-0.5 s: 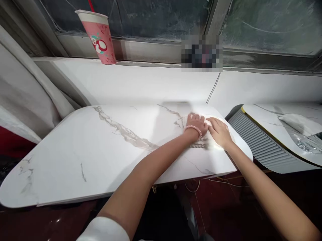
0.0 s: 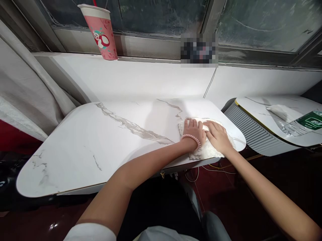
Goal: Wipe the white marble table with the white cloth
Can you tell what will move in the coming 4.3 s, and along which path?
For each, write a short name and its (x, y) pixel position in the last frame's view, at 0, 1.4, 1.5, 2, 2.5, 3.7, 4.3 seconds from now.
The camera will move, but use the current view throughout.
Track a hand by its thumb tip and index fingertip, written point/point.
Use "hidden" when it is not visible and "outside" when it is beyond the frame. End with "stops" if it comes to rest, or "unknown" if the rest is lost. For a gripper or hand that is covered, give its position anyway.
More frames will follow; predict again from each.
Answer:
white cloth: (203, 139) (173, 113) (173, 119) (167, 151) (146, 132) (140, 109) (132, 150)
left hand: (204, 130)/(199, 122) (171, 106)/(169, 102) (172, 110)/(169, 105) (165, 137)/(164, 129) (145, 123)/(147, 117) (138, 100)/(139, 98) (129, 136)/(131, 129)
right hand: (207, 130)/(202, 125) (175, 107)/(172, 104) (175, 111)/(172, 107) (169, 139)/(166, 131) (149, 124)/(148, 118) (142, 101)/(140, 98) (131, 141)/(132, 128)

